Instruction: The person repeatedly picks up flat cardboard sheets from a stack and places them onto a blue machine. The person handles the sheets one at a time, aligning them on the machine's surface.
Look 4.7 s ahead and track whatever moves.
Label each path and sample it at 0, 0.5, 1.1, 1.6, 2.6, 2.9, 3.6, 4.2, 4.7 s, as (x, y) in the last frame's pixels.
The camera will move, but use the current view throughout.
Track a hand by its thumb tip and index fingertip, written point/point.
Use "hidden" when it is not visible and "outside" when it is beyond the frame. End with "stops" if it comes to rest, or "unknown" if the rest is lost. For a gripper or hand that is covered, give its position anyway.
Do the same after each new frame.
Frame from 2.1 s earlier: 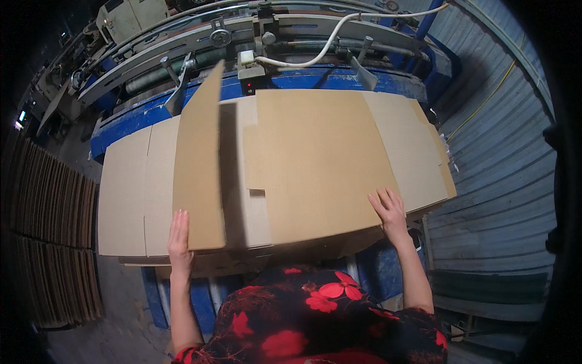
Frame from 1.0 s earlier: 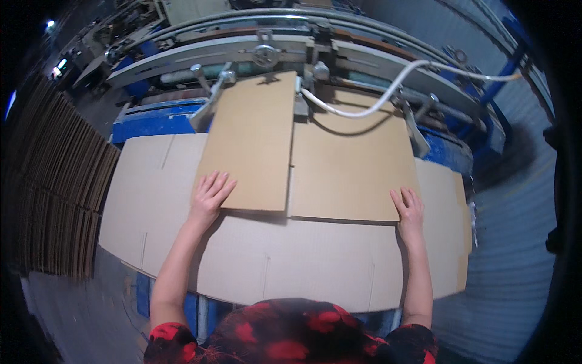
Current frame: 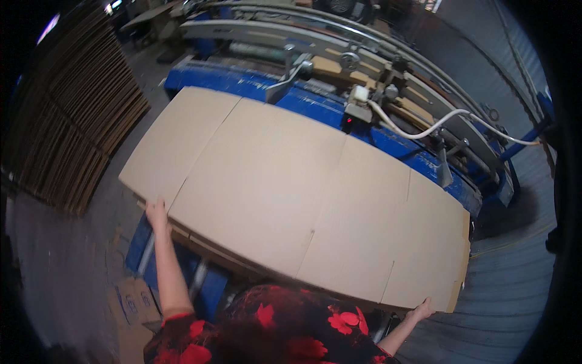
slotted cardboard sheet: (300, 196) (290, 203) (335, 220) (363, 175) (358, 80) (358, 80) hidden hidden hidden
slotted cardboard sheet: hidden hidden (446, 257) (446, 257) (281, 189) (283, 193) (344, 246) (345, 212) (361, 144)
left hand: (161, 197)/(157, 193) (141, 169)/(132, 162) (191, 214)/(190, 204) (252, 174)/(271, 161) (156, 188)/(139, 182) (153, 185)/(145, 185) (115, 160)/(121, 149) (222, 211)/(237, 195) (264, 151)/(285, 136)
right hand: (429, 300)/(434, 304) (449, 299)/(454, 294) (404, 304)/(418, 290) (409, 243)/(405, 224) (439, 289)/(444, 288) (433, 300)/(433, 300) (432, 298)/(439, 288) (392, 285)/(394, 264) (416, 218)/(411, 198)

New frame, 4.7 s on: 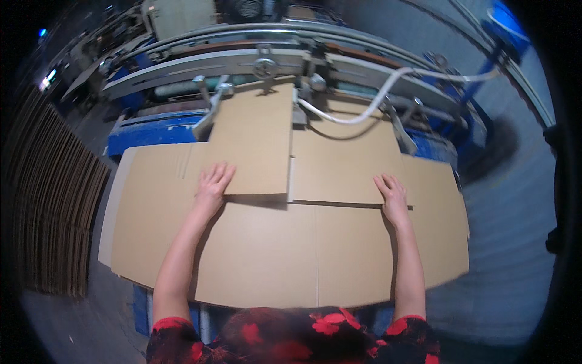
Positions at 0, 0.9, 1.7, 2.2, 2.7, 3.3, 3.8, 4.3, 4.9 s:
slotted cardboard sheet: (305, 150) (277, 83) hidden hidden hidden hidden hidden hidden hidden
slotted cardboard sheet: (291, 232) (249, 224) (261, 225) (212, 178) (243, 152) (225, 227) (242, 251) (284, 260) (312, 248)
left hand: (219, 188)/(233, 167) (132, 262)/(124, 260) (92, 245)/(88, 233) (25, 186)/(33, 188) (50, 78)/(43, 92) (125, 209)/(111, 192) (152, 303)/(150, 303) (124, 294)/(128, 284) (194, 288)/(195, 271)
right hand: (388, 195)/(376, 178) (442, 271)/(444, 271) (471, 261)/(469, 249) unknown

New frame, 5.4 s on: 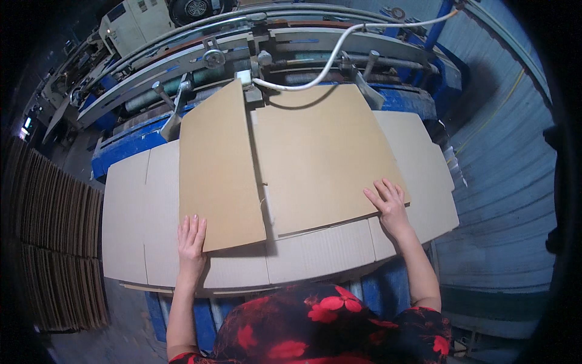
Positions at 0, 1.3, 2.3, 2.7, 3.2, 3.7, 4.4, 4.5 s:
slotted cardboard sheet: (282, 164) (238, 78) hidden hidden hidden hidden hidden hidden
slotted cardboard sheet: (286, 255) (218, 210) (247, 234) (264, 199) (267, 174) (257, 115) (247, 66) (247, 66)
slotted cardboard sheet: hidden hidden hidden (278, 268) (278, 268) (278, 268) (248, 210) (246, 210)
left hand: (195, 240)/(202, 219) (148, 262)/(139, 276) (124, 296)/(125, 287) (178, 263)/(172, 245) (188, 245)/(186, 226) (184, 159)/(189, 140) (130, 280)/(125, 288) (129, 279)/(124, 288)
right hand: (381, 204)/(365, 190) (292, 140)/(294, 131) (433, 249)/(442, 235) (372, 234)/(355, 220) (374, 205)/(357, 189) (345, 128)/(329, 116) (427, 233)/(433, 229) (429, 231)/(434, 228)

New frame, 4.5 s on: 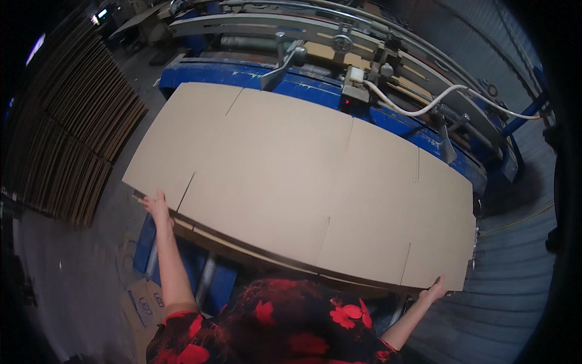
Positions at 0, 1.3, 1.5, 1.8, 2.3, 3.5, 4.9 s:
slotted cardboard sheet: (305, 184) (342, 172) (349, 166) (349, 161) (360, 109) hidden hidden
slotted cardboard sheet: hidden (307, 242) (307, 242) (307, 242) (307, 242) (339, 194) (362, 172)
left hand: (157, 189)/(144, 196) (242, 199)/(260, 183) (254, 196)/(278, 184) (262, 181)/(284, 170) (292, 106)/(310, 95) (133, 165)/(128, 158) (248, 188)/(268, 172)
right hand: (442, 276)/(446, 277) (403, 254)/(400, 236) (413, 239)/(410, 221) (416, 229)/(412, 211) (421, 155)/(416, 142) (449, 284)/(456, 291) (407, 244)/(401, 226)

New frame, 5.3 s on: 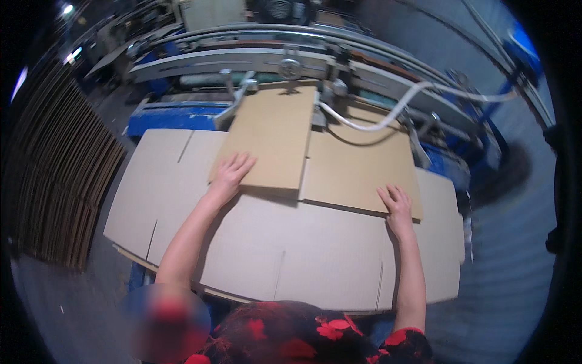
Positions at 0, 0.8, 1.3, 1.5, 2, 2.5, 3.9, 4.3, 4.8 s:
slotted cardboard sheet: (318, 155) (274, 101) hidden hidden hidden hidden hidden hidden hidden
slotted cardboard sheet: (291, 237) (251, 220) (246, 228) (265, 226) (304, 242) (319, 238) (327, 86) (327, 86) hidden
slotted cardboard sheet: hidden hidden hidden hidden hidden (161, 202) (301, 219) (284, 235) (303, 268)
left hand: (239, 176)/(254, 158) (148, 236)/(130, 240) (129, 228)/(122, 231) (96, 219)/(92, 215) (99, 213)/(99, 205) (189, 257)/(188, 241) (132, 236)/(126, 237) (121, 232)/(115, 229) (118, 249)/(120, 240)
right hand: (391, 204)/(380, 188) (427, 231)/(432, 223) (446, 272)/(446, 268) (447, 275)/(457, 275) (431, 291)/(440, 280) (394, 301)/(390, 283) (431, 290)/(441, 292) (440, 288)/(454, 285) (431, 305)/(438, 294)

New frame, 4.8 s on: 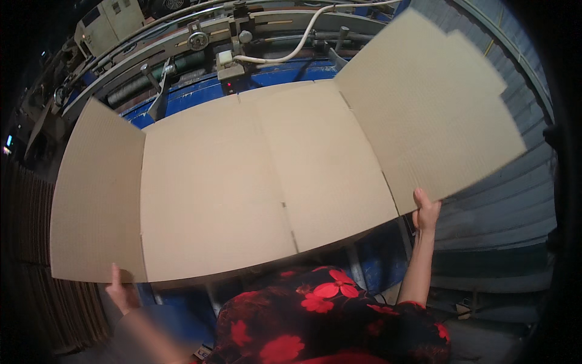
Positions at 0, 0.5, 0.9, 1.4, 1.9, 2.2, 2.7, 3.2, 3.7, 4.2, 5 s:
slotted cardboard sheet: (264, 177) (269, 131) (248, 83) (216, 46) (216, 46) (216, 46) hidden hidden hidden hidden hidden
slotted cardboard sheet: hidden (255, 183) (255, 183) (255, 183) (243, 176) (241, 171) (250, 169) (265, 165) (257, 109) (245, 69) (229, 46)
slotted cardboard sheet: hidden hidden hidden hidden hidden hidden hidden (125, 210) (125, 210) (125, 210) (238, 169)
left hand: (112, 266)/(112, 258) (185, 210)/(193, 186) (184, 155)/(194, 133) (179, 132)/(177, 113) (126, 261)/(125, 270) (117, 255)/(109, 271) (90, 247)/(92, 240) (190, 233)/(187, 214) (188, 168)/(198, 144) (187, 127)/(182, 109) (119, 261)/(111, 274)
right hand: (415, 189)/(417, 178) (367, 167)/(350, 152) (345, 121)/(329, 109) (348, 91)/(336, 77) (415, 183)/(416, 182) (413, 178)/(419, 174) (411, 172)/(411, 163) (376, 193)/(362, 175) (355, 126)/(339, 112) (339, 85)/(329, 73) (407, 173)/(425, 177)

